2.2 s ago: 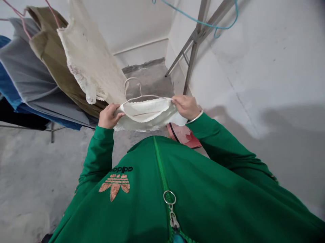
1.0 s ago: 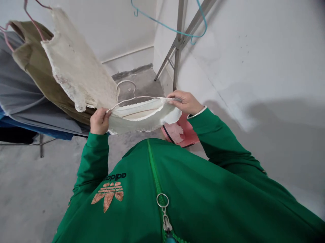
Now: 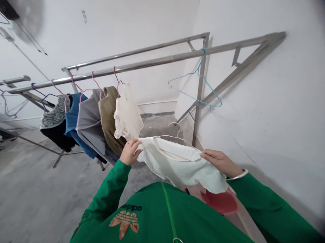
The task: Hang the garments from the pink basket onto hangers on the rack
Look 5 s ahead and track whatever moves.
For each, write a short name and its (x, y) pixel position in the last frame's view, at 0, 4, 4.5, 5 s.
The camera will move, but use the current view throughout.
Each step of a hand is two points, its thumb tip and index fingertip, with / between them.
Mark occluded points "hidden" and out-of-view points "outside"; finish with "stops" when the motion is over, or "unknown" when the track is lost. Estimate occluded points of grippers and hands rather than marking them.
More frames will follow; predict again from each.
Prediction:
pale cream short-sleeved top: (180, 165) (144, 110) stops
pale pink wire hanger: (177, 137) hidden (138, 80) (138, 80)
white top with blue trim: hidden (174, 154) (168, 150) (176, 157)

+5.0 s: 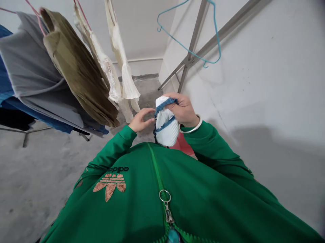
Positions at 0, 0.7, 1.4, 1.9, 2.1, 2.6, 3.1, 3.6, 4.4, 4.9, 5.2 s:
white top with blue trim: (166, 123) (147, 122) (123, 145) (130, 132) (130, 131) (129, 133) (135, 127) (142, 129) (150, 124) (147, 130) (150, 125)
turquoise wire hanger: (192, 30) (192, 30) (197, 8) (189, 88) (186, 114) (159, 130) (158, 127) (166, 128) (171, 107) (155, 111) (152, 114)
left hand: (156, 119)/(156, 111) (123, 113)/(124, 113) (121, 134)/(125, 127) (119, 126)/(122, 118) (121, 123)/(124, 120) (122, 120)/(121, 114) (140, 128)/(140, 118) (146, 126)/(146, 123) (148, 114)/(146, 114) (139, 117)/(138, 118) (132, 120)/(132, 120)
right hand: (162, 103)/(156, 105) (163, 109)/(160, 110) (207, 26)/(205, 36) (188, 91)/(185, 87) (185, 112)/(180, 111) (159, 131)/(155, 132) (152, 125)/(150, 128) (161, 128)/(157, 130) (156, 125)/(157, 127) (162, 122)/(162, 121) (175, 117)/(174, 115)

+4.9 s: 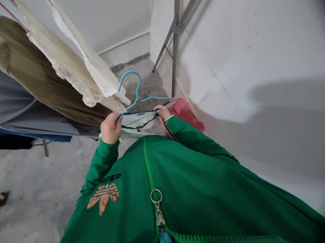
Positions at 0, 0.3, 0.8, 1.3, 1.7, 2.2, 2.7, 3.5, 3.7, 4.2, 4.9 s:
white top with blue trim: (138, 125) (140, 120) (138, 121) (138, 121) (140, 118) (146, 116) (141, 116) (142, 117) (141, 118) (149, 112) (174, 85)
turquoise wire hanger: (139, 105) (135, 109) (129, 107) (125, 108) (129, 101) (136, 100) (131, 95) (130, 97) (132, 94) (138, 91) (173, 18)
left hand: (121, 116)/(122, 117) (116, 121)/(117, 120) (111, 118)/(112, 116) (112, 117)/(113, 116) (105, 120)/(109, 118) (113, 118)/(113, 111) (108, 112)/(110, 113) (106, 115)/(108, 118) (101, 113)/(101, 116) (111, 116)/(108, 108) (125, 121)/(127, 116)
right hand: (155, 111)/(154, 111) (167, 103)/(165, 101) (167, 112)/(163, 110) (160, 106)/(155, 105) (167, 99)/(162, 98) (173, 99)/(168, 98) (173, 99)/(170, 94) (170, 97)/(165, 98) (173, 95)/(168, 95) (181, 94)/(177, 95) (220, 50)/(215, 54)

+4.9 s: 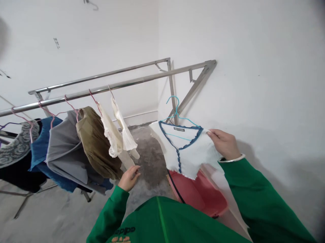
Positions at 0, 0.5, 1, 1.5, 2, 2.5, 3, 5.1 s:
white top with blue trim: (182, 148) (151, 121) (148, 127) (151, 125) (144, 126) stops
turquoise wire hanger: (177, 117) (146, 92) (141, 98) stops
blue top on pink hanger: (43, 148) (43, 148) (43, 148) (43, 148) (43, 148) (43, 148) (43, 148) (83, 162)
black patterned top on purple hanger: (20, 161) (20, 161) (20, 161) (20, 161) (20, 161) (20, 161) (20, 161) (67, 160)
left hand: (139, 173)/(141, 168) (134, 177)/(136, 176) (130, 181)/(132, 181) (130, 184)/(133, 183) (133, 188)/(135, 187) (128, 194)/(131, 192) (127, 195)/(130, 193) (55, 119)/(53, 113)
right hand: (207, 133)/(206, 134) (164, 110)/(162, 112) (156, 114)/(154, 115) (156, 117)/(155, 116) (152, 166)/(151, 167) (145, 196)/(145, 196) (141, 190)/(139, 192) (144, 186)/(147, 186)

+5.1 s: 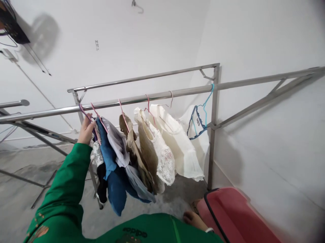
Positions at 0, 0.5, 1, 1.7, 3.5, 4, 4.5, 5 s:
white top with blue trim: (198, 135) (198, 135) (198, 135) (204, 164) outside (310, 239) (275, 229) hidden
cream lace top on pink hanger: (157, 150) (161, 156) (187, 156) (251, 149) stops
olive top on pink hanger: (136, 154) (153, 158) (193, 187) hidden (221, 190) stops
grey top on pink hanger: (121, 152) (148, 161) (178, 176) (200, 142) stops
blue top on pink hanger: (113, 172) (146, 173) (181, 171) (273, 207) stops
black patterned top on purple hanger: (100, 169) (136, 162) (164, 157) (174, 141) stops
left hand: (95, 120)/(92, 113) (142, 115)/(138, 103) (177, 108)/(171, 96) (221, 147)/(215, 132) (247, 177)/(237, 155) unknown

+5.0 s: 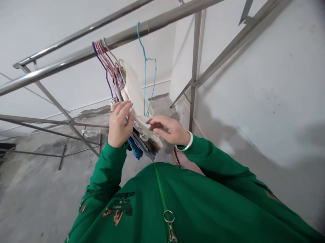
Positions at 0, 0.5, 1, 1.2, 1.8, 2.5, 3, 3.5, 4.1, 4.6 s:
pale cream short-sleeved top: (138, 101) (140, 112) (148, 120) (150, 125) (155, 137) (141, 128) (143, 127) (145, 127) (149, 158) (148, 160)
pale pink wire hanger: (118, 62) (118, 62) (124, 62) (125, 64) (123, 65) (123, 65) (124, 65) (125, 66) (130, 67) (176, 47)
left hand: (133, 113)/(135, 105) (128, 110)/(127, 102) (148, 94)/(141, 93) (153, 108)/(146, 105) (152, 120)/(150, 122) (142, 117)/(140, 126) (143, 126)/(145, 131) (141, 125)/(144, 124) (148, 149)/(146, 149) (149, 152)/(145, 152)
right hand: (154, 128)/(148, 124) (144, 107)/(146, 107) (153, 112)/(155, 113) (156, 124)/(156, 124) (158, 135)/(162, 137) (137, 105)/(127, 106) (130, 96)/(122, 96) (131, 71)/(130, 77) (128, 95)/(133, 97) (167, 87)/(167, 90)

